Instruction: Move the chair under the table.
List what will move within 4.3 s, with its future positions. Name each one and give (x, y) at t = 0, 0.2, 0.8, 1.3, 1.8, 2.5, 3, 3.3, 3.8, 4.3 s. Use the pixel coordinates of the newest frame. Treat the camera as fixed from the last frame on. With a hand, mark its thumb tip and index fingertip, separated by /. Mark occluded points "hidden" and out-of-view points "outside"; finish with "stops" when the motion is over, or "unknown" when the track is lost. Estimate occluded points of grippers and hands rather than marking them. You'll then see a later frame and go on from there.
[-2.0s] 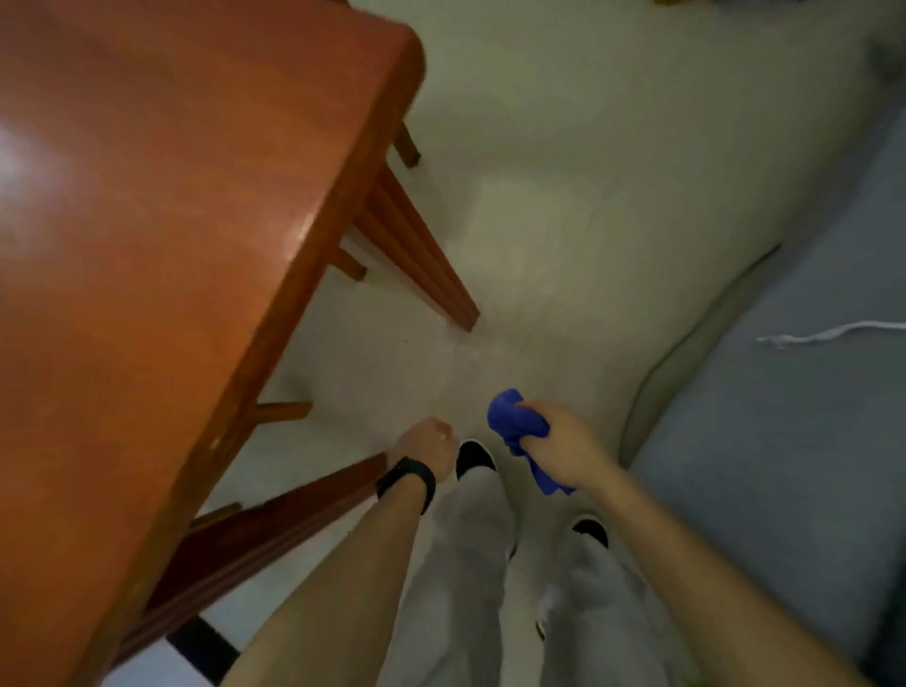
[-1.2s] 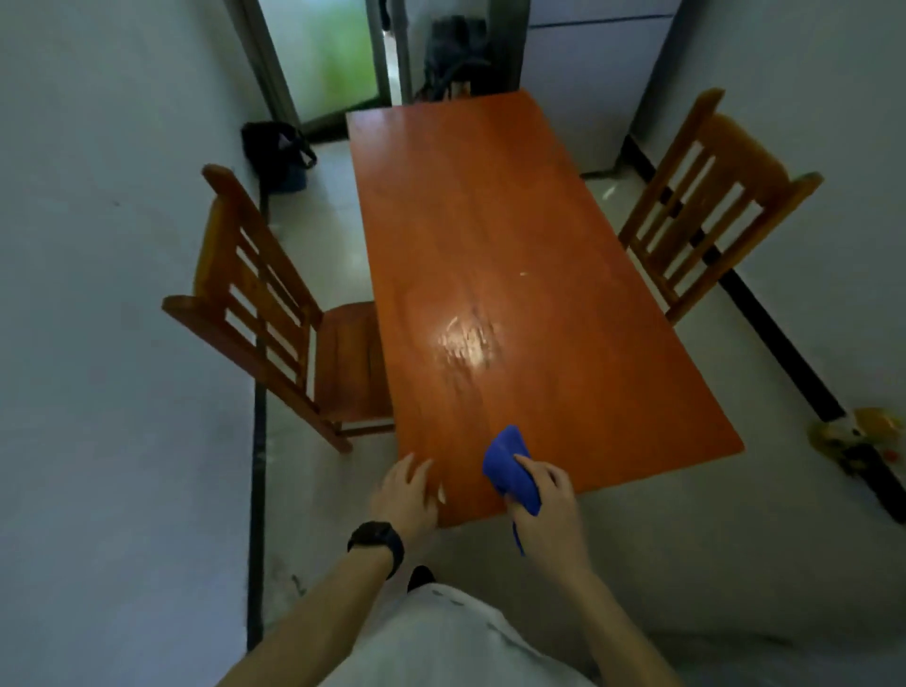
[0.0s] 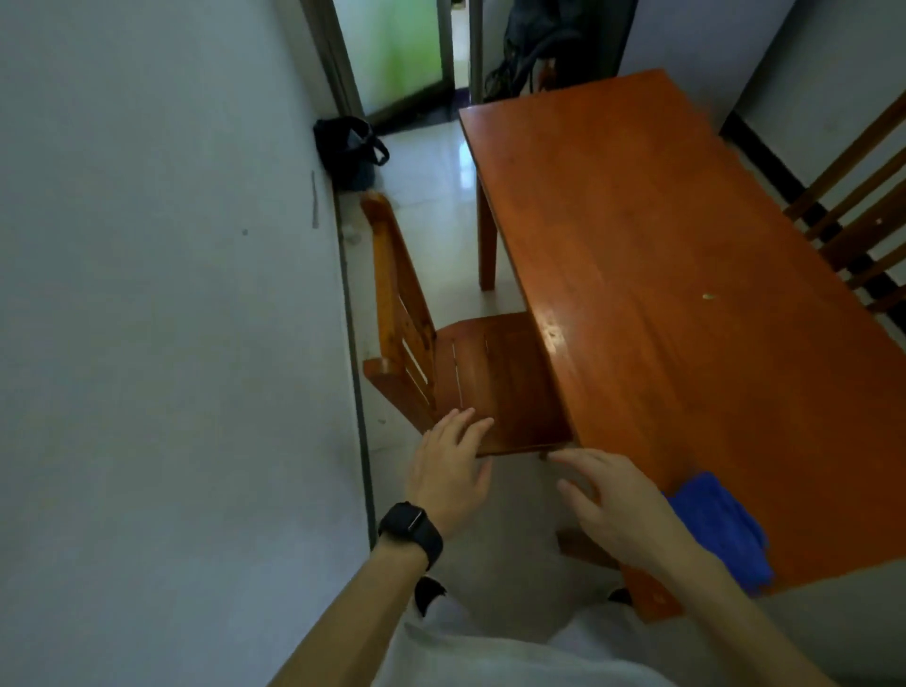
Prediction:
wooden slat-back chair: (432, 354) (432, 354) (431, 337) (434, 344) (437, 338) (470, 288) (477, 264) (473, 251) (481, 245) (481, 245)
left hand: (490, 451)/(485, 413) (402, 384)/(401, 347) (384, 250)/(403, 230) (381, 264)/(401, 266) (370, 242)/(392, 259) (431, 207)/(462, 206) (435, 187)/(477, 186) (441, 193)/(481, 181) (665, 379)/(708, 380) outside
right hand: (560, 481)/(547, 449) (470, 432)/(470, 395) (397, 324)/(414, 306) (380, 302)/(401, 301) (376, 300)/(396, 321) (451, 244)/(482, 223) (470, 223)/(499, 205) (476, 219)/(501, 218) (710, 499)/(737, 486) outside

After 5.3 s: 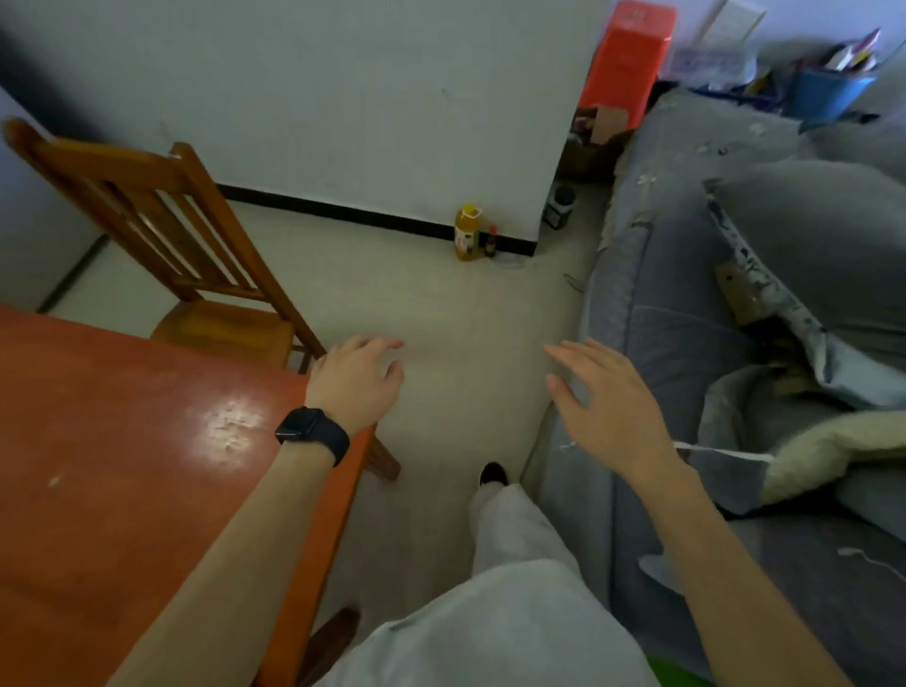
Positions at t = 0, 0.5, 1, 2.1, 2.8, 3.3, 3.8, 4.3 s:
wooden slat-back chair: (191, 262) (191, 262) (191, 262) (144, 223) (51, 241) (15, 240) (15, 227) outside
left hand: (397, 362)/(402, 340) (357, 199)/(353, 196) (164, 134)/(155, 148) (124, 135)/(134, 175) (29, 191)/(31, 232) outside/(25, 263) (4, 214)/(16, 254) (71, 222)/(36, 243)
right hand: (554, 381)/(551, 350) (466, 174)/(454, 162) (237, 70)/(214, 64) (72, 123)/(63, 149) outside outside outside (26, 171)/(37, 217)

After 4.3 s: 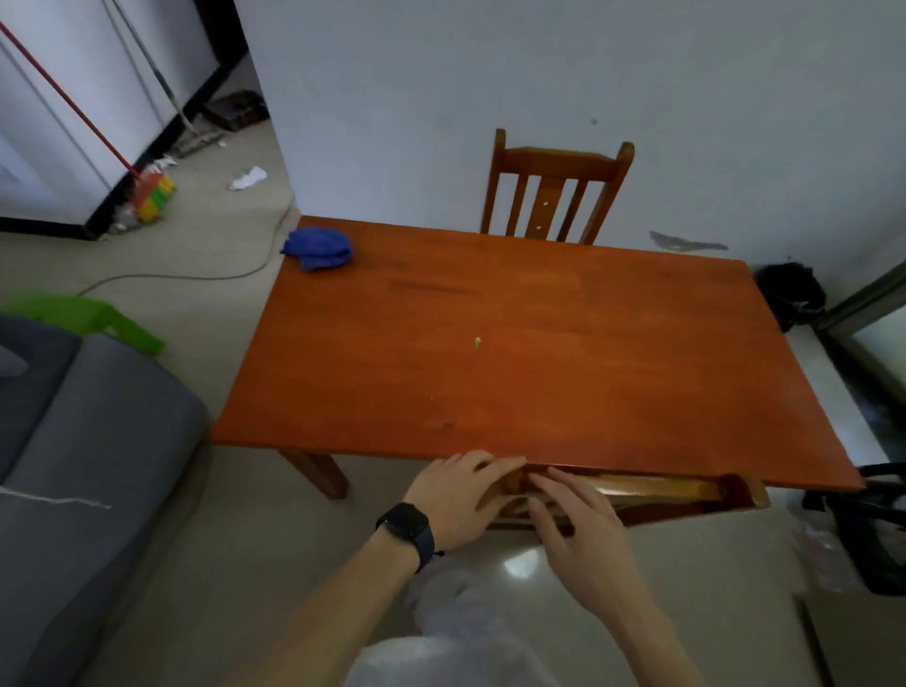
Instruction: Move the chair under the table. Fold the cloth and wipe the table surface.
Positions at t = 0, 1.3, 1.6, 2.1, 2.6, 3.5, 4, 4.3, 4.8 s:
blue cloth: (317, 248) (317, 248) (320, 242) (257, 229) (235, 144) (301, 140) (241, 95) (260, 108) (334, 216)
wooden slat-back chair: (630, 496) (462, 313) stops
left hand: (503, 488)/(518, 450) (289, 244)/(307, 229) (296, 223)/(294, 229) (255, 197)/(253, 203) (265, 115)/(269, 120) (307, 108)/(315, 116) (271, 39)/(290, 53) (291, 35)/(320, 71) (391, 175)/(398, 178)
right hand: (535, 501)/(529, 476) (286, 255)/(309, 241) (294, 247)/(302, 252) (260, 228)/(254, 227) (237, 116)/(269, 112) (319, 94)/(313, 105) (219, 73)/(231, 86) (256, 95)/(262, 101) (361, 232)/(365, 236)

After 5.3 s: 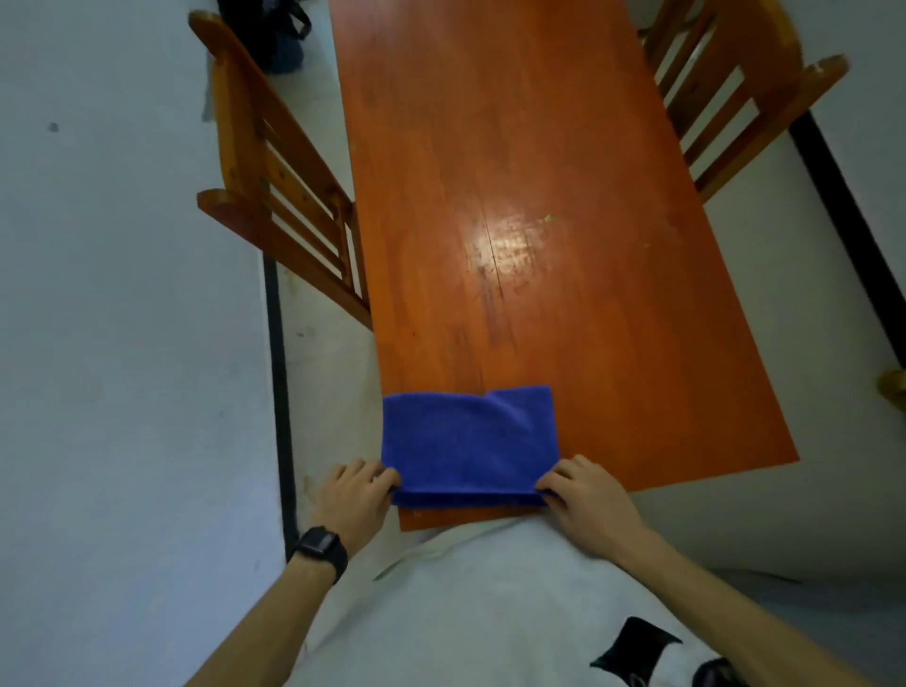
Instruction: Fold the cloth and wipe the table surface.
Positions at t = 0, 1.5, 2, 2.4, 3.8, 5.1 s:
blue cloth: (470, 446) (480, 431) (494, 407) (501, 406) (453, 494) (461, 453)
left hand: (393, 514)/(394, 496) (416, 349)/(415, 347) (554, 440)/(533, 424) (570, 482)/(542, 449) (401, 511)/(400, 506) (447, 470)/(447, 423)
right hand: (543, 502)/(540, 492) (543, 383)/(550, 382) (583, 402)/(589, 399) (593, 407)/(600, 408) (514, 512)/(509, 521) (482, 471)/(509, 429)

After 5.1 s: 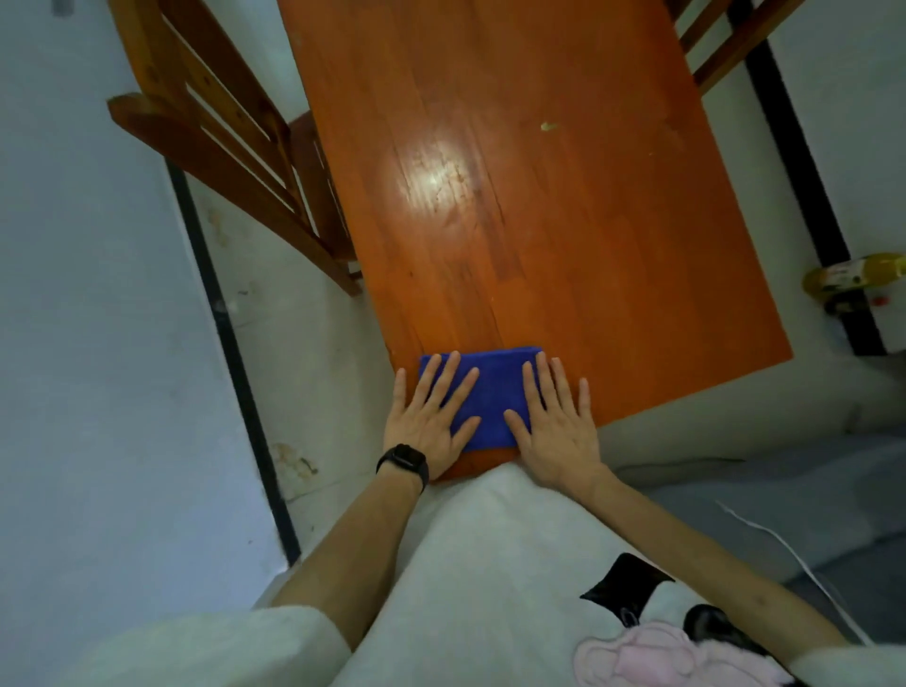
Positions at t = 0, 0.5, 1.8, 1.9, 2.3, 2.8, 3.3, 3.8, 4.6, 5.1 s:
blue cloth: (486, 398) (480, 400) (511, 418) (522, 407) (544, 332) (485, 439) (489, 425) (485, 432) (486, 435) (476, 415)
left hand: (474, 417)/(466, 368) (447, 431)/(451, 386) (514, 365)/(535, 348) (529, 351)/(536, 339) (498, 369)/(508, 350) (468, 466)/(461, 457) (465, 393)/(453, 400) (456, 406)/(437, 394) (447, 424)/(433, 422) (432, 419)/(425, 418)
right hand: (510, 413)/(531, 365) (510, 404)/(524, 399) (568, 398)/(561, 361) (581, 385)/(576, 349) (583, 397)/(580, 377) (521, 464)/(524, 461) (525, 400)/(531, 405) (518, 410)/(533, 401) (518, 423)/(530, 409) (507, 394)/(510, 382)

